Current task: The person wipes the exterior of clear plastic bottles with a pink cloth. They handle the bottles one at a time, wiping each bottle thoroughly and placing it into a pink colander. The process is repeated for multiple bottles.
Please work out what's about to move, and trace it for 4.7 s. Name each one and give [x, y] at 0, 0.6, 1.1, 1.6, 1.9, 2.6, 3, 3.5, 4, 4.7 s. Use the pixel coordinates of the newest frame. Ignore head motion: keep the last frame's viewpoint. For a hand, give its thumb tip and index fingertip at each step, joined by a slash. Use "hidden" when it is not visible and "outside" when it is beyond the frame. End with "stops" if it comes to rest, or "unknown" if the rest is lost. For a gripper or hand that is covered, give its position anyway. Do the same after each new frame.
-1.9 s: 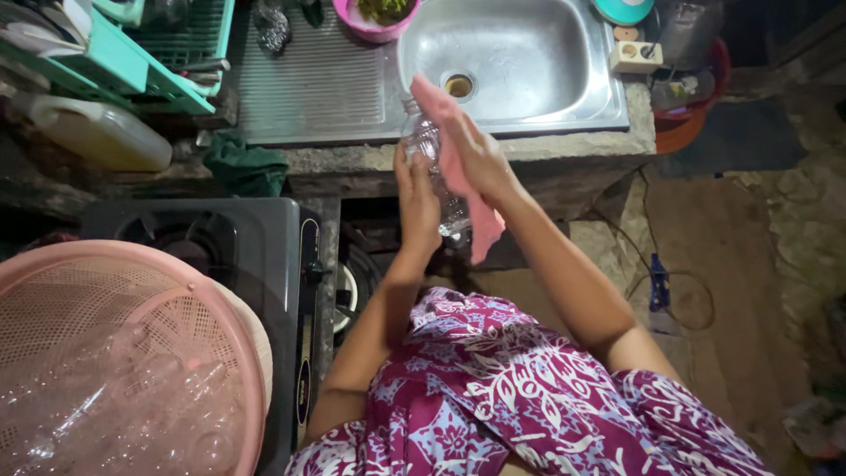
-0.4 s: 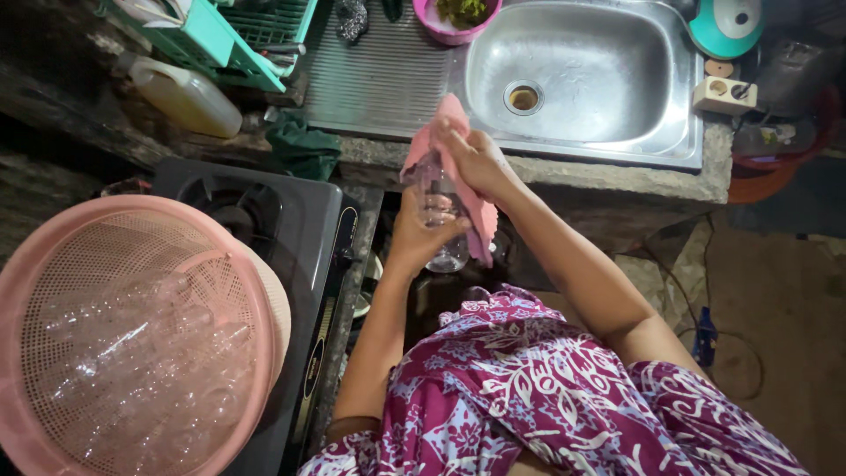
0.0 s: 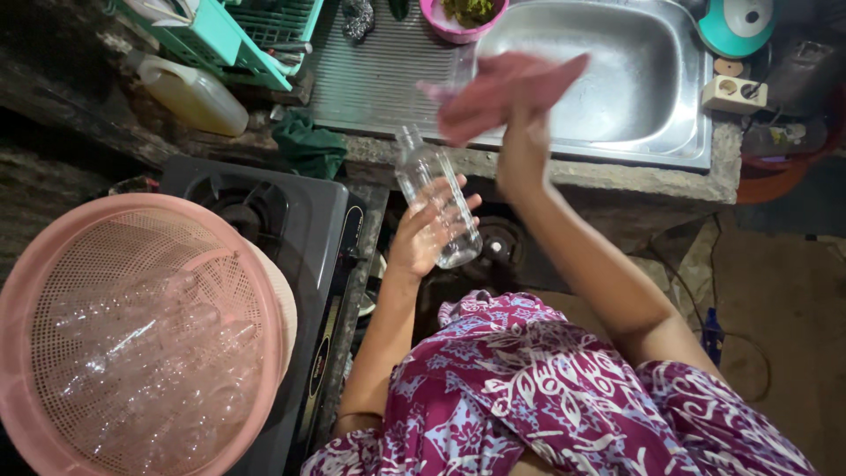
pink cloth: [502, 93] [484, 192] [494, 212] [472, 185] [438, 221] [439, 223] [436, 192] [445, 140] [437, 131] [431, 131]
clear plastic bottle with small label: [436, 198] [452, 194] [451, 208] [460, 207] [433, 185] [417, 173] [409, 161] [452, 207] [434, 197] [431, 218]
left hand: [427, 208]/[445, 177] [448, 187]/[441, 165] [426, 184]/[458, 197] [438, 193]/[436, 175] [409, 167]/[442, 177] [387, 164]/[421, 164] [390, 175]/[424, 159] [433, 198]/[426, 167] [468, 236]/[405, 168] [407, 235]/[452, 199]
right hand: [530, 90]/[506, 76] [475, 178]/[469, 159] [511, 196]/[495, 177] [475, 173]/[462, 164] [441, 255]/[446, 204] [436, 235]/[437, 198] [423, 212]/[435, 143] [437, 132]/[427, 130] [421, 125]/[420, 124] [426, 129]/[417, 118]

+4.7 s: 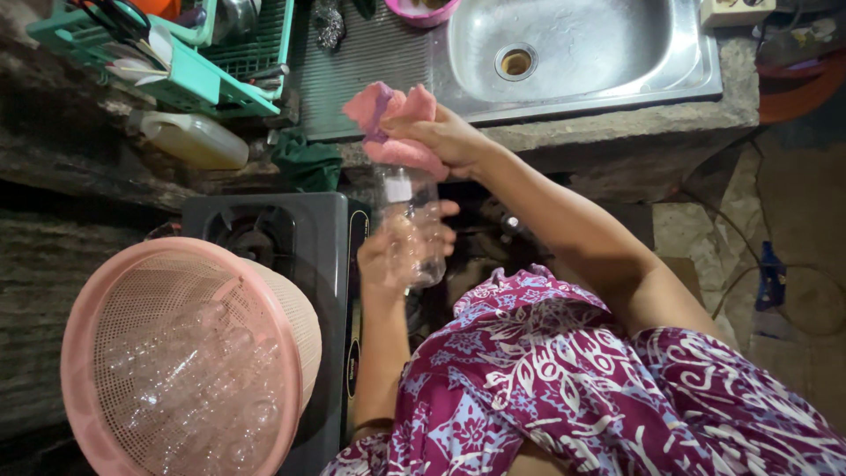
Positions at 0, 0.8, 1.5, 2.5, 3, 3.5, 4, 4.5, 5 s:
pink cloth: [394, 128] [396, 136] [411, 138] [389, 217] [403, 183] [413, 136] [409, 155] [414, 167] [429, 163]
clear plastic bottle with small label: [408, 214] [412, 222] [398, 202] [373, 181] [387, 187] [387, 211] [384, 200] [402, 233] [419, 229]
left hand: [384, 236]/[428, 191] [378, 236]/[418, 182] [368, 192]/[369, 160] [329, 177]/[374, 156] [367, 192]/[380, 163] [404, 217]/[365, 171] [400, 214]/[352, 157] [407, 235]/[399, 185] [405, 225]/[401, 186]
right hand: [386, 127]/[379, 118] [387, 129]/[379, 120] [406, 115]/[392, 119] [392, 243]/[383, 198] [396, 184]/[398, 142] [410, 128]/[401, 102] [390, 172]/[364, 122] [393, 170]/[368, 152] [400, 159]/[382, 146]

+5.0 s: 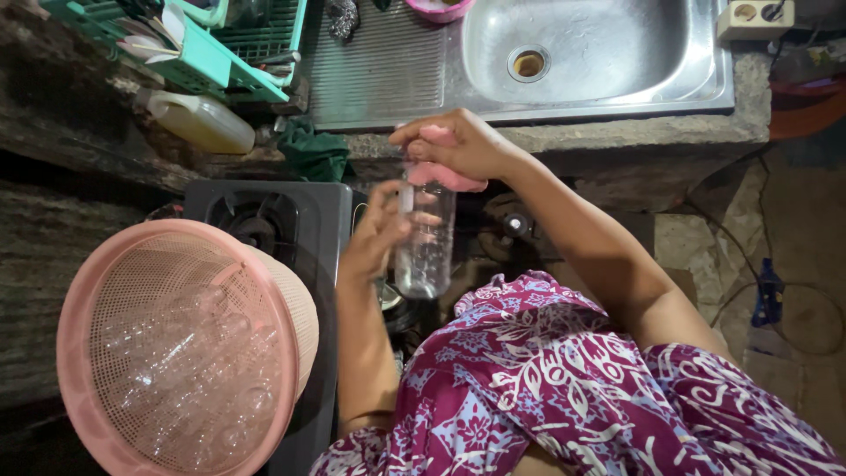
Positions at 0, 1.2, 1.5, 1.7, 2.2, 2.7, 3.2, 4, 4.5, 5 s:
pink cloth: [439, 159] [421, 140] [428, 123] [409, 141] [403, 188] [411, 127] [383, 134] [412, 169] [432, 173] [426, 166]
clear plastic bottle with small label: [424, 225] [415, 202] [417, 199] [398, 185] [377, 167] [415, 201] [404, 196] [384, 148] [400, 155] [391, 152]
left hand: [411, 220]/[408, 180] [446, 225]/[385, 161] [421, 228]/[397, 161] [363, 177]/[401, 149] [346, 167]/[396, 153] [371, 181]/[437, 189] [440, 204]/[368, 163] [358, 144]/[396, 124] [366, 136]/[424, 137] [368, 146]/[415, 128]
right hand: [409, 153]/[392, 139] [392, 120]/[389, 114] [417, 87]/[403, 74] [395, 109]/[390, 88] [390, 266]/[351, 232] [385, 114]/[386, 87] [364, 107]/[366, 100] [387, 209]/[384, 132] [411, 215]/[398, 160] [412, 202]/[399, 164]

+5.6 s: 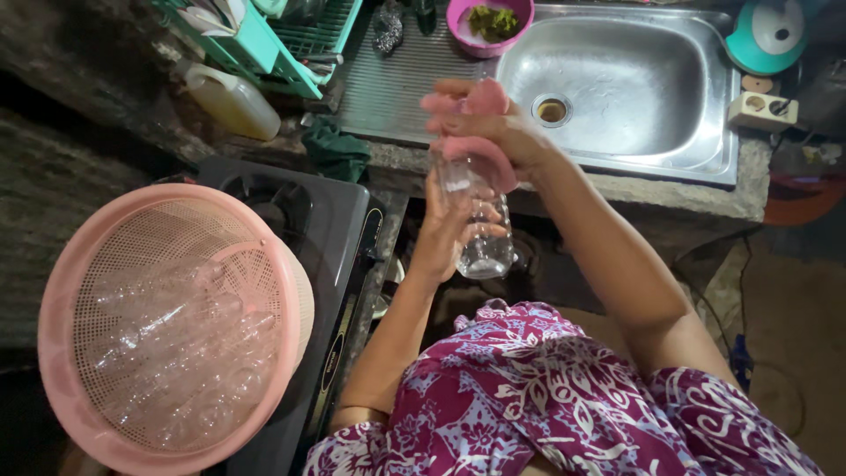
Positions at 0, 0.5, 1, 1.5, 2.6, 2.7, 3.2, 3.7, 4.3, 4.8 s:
pink cloth: [473, 132] [438, 138] [455, 139] [424, 204] [437, 192] [434, 175] [474, 125] [434, 184] [239, 268] [194, 327]
clear plastic bottle with small label: [472, 205] [447, 194] [446, 198] [413, 151] [415, 150] [424, 163] [466, 200] [408, 177] [216, 259] [210, 362]
left hand: [463, 198]/[440, 155] [489, 213]/[411, 164] [422, 173]/[427, 146] [383, 145]/[430, 136] [394, 151]/[438, 134] [407, 157]/[440, 136] [440, 187]/[456, 165] [361, 170]/[406, 149] [240, 298]/[242, 275] [248, 366]/[202, 357]
right hand: [445, 120]/[434, 87] [427, 105]/[431, 107] [444, 107]/[421, 122] [400, 254]/[417, 152] [424, 219]/[408, 146] [419, 197]/[408, 125] [460, 93]/[457, 95] [439, 237]/[404, 174] [235, 321]/[156, 237] [233, 354]/[152, 344]

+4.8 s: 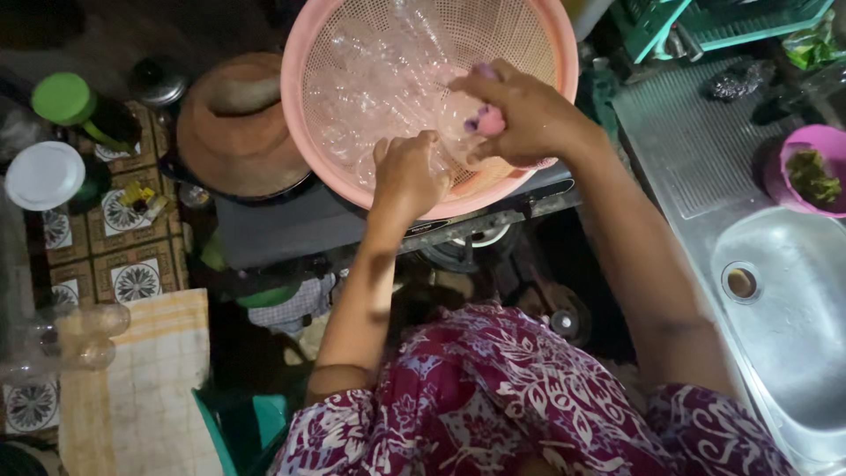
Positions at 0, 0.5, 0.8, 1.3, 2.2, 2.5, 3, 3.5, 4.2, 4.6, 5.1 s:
pink cloth: [489, 112] [467, 140] [474, 139] [454, 91] [99, 464] outside [65, 471] [424, 241] [805, 380] [820, 393] outside
clear plastic bottle: hidden hidden hidden hidden outside outside outside [364, 262] [774, 340] [806, 347] [799, 321]
left hand: [448, 175]/[434, 130] [458, 170]/[443, 140] [455, 165]/[443, 138] [441, 145]/[425, 107] outside outside outside [360, 256]/[346, 248] [799, 285]/[798, 269] [822, 346]/[781, 302] [787, 286]/[806, 325]
right hand: [476, 160]/[455, 85] [480, 170]/[441, 110] [477, 161]/[449, 109] [442, 108]/[442, 43] [116, 465]/outside outside outside [406, 267]/[412, 203] [776, 365]/[837, 323] outside outside

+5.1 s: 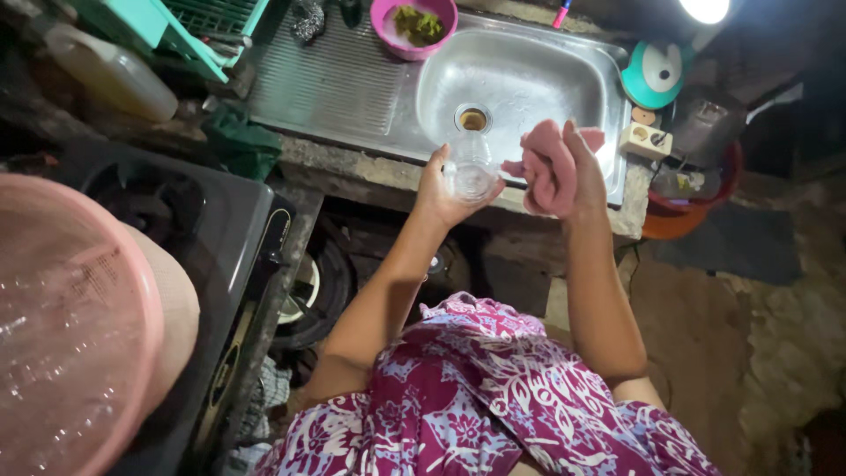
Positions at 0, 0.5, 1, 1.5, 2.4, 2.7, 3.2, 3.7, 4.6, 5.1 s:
pink cloth: [551, 165] [471, 162] [475, 168] [464, 129] [479, 113] [475, 111] [445, 166] [470, 180] [541, 202] [539, 199]
clear plastic bottle: [469, 165] [462, 158] [466, 170] [470, 181] [459, 183] [460, 188] [423, 165] [426, 173] [489, 195] [523, 194]
left hand: [445, 147]/[483, 152] [444, 134]/[478, 140] [443, 144]/[449, 144] [442, 145]/[446, 138] [479, 178]/[443, 142] [486, 182]/[447, 144] [417, 139]/[412, 150] [406, 142]/[427, 155] [483, 167]/[482, 181] [527, 179]/[509, 161]
right hand: [577, 118]/[533, 132] [462, 181]/[473, 142] [470, 175]/[491, 141] [449, 136]/[481, 98] [475, 97]/[469, 104] [477, 92]/[469, 107] [439, 169]/[440, 161] [472, 180]/[472, 169] [521, 206]/[528, 185] [555, 192]/[549, 178]

